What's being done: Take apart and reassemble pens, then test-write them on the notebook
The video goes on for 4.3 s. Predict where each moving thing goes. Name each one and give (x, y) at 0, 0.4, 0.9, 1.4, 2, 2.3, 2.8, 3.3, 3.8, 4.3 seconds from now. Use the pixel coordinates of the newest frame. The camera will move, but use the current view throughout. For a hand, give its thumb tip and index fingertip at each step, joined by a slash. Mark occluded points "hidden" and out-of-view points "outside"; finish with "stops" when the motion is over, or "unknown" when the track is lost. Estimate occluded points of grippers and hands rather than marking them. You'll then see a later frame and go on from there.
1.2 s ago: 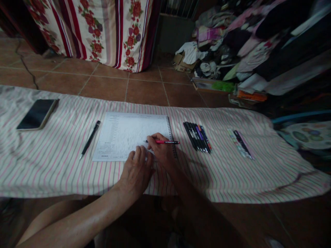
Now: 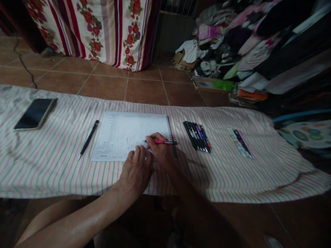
red and black pen: (160, 142) (160, 142) (160, 142) (159, 142) (159, 142) (159, 142) (163, 142) (161, 141) (165, 137) (161, 135)
right hand: (147, 136)/(149, 141) (147, 136)/(148, 141) (147, 137)/(148, 141) (147, 137)/(148, 141) (147, 137)/(148, 141) (146, 138)/(147, 142) (150, 137)/(150, 141) (147, 136)/(148, 139) (151, 136)/(150, 134) (148, 137)/(147, 140)

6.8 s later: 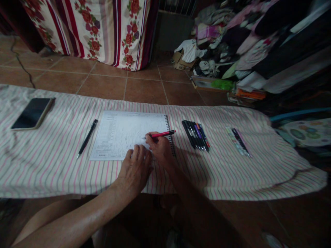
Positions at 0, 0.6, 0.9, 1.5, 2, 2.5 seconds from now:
red and black pen: (159, 135) (163, 132) (175, 124) (213, 128) (214, 136) (208, 137)
right hand: (147, 135)/(146, 136) (150, 131)/(149, 135) (165, 125)/(162, 132) (209, 132)/(211, 129) (213, 140)/(214, 139) (210, 140)/(210, 139)

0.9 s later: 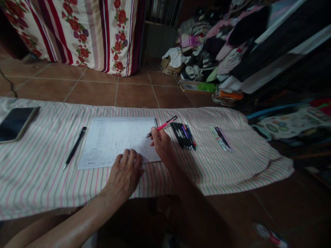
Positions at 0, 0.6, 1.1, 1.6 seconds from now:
red and black pen: (162, 127) (198, 128) (200, 135) (195, 136)
right hand: (153, 128)/(151, 135) (194, 132)/(196, 129) (199, 139)/(200, 138) (196, 139)/(197, 139)

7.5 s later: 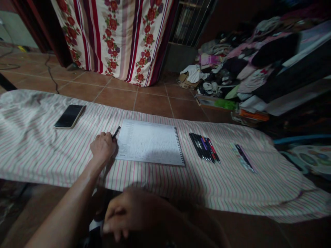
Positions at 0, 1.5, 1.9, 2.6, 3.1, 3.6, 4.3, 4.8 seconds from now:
black pen with silver tip: (112, 141) (157, 148) (154, 146) (152, 148) (152, 150) stops
left hand: (113, 139)/(111, 139) (161, 145)/(160, 150) (157, 145)/(160, 147) (158, 147)/(156, 152) (157, 147)/(157, 152) (157, 145)/(159, 151) (158, 145)/(155, 153) (160, 147)/(157, 152)

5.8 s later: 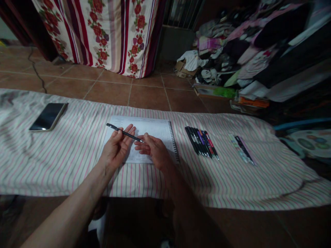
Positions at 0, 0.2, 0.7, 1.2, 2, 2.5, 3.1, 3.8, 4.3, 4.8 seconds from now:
black pen with silver tip: (126, 134) (124, 133) (127, 136) (135, 139) (127, 134) (126, 130) (137, 135) (137, 151) stops
left hand: (124, 131)/(122, 130) (123, 131)/(121, 131) (123, 132)/(122, 131) (131, 131)/(135, 131) (122, 130)/(123, 128) (123, 130)/(123, 126) (132, 138)/(138, 133) (145, 146)/(146, 147) (147, 144)/(145, 150) (145, 143)/(145, 151)
right hand: (144, 131)/(138, 138) (146, 131)/(139, 138) (146, 132)/(137, 140) (147, 131)/(131, 138) (147, 132)/(139, 137) (144, 135)/(139, 138) (157, 130)/(154, 129) (150, 135)/(147, 135) (147, 134)/(146, 137) (148, 134)/(144, 134)

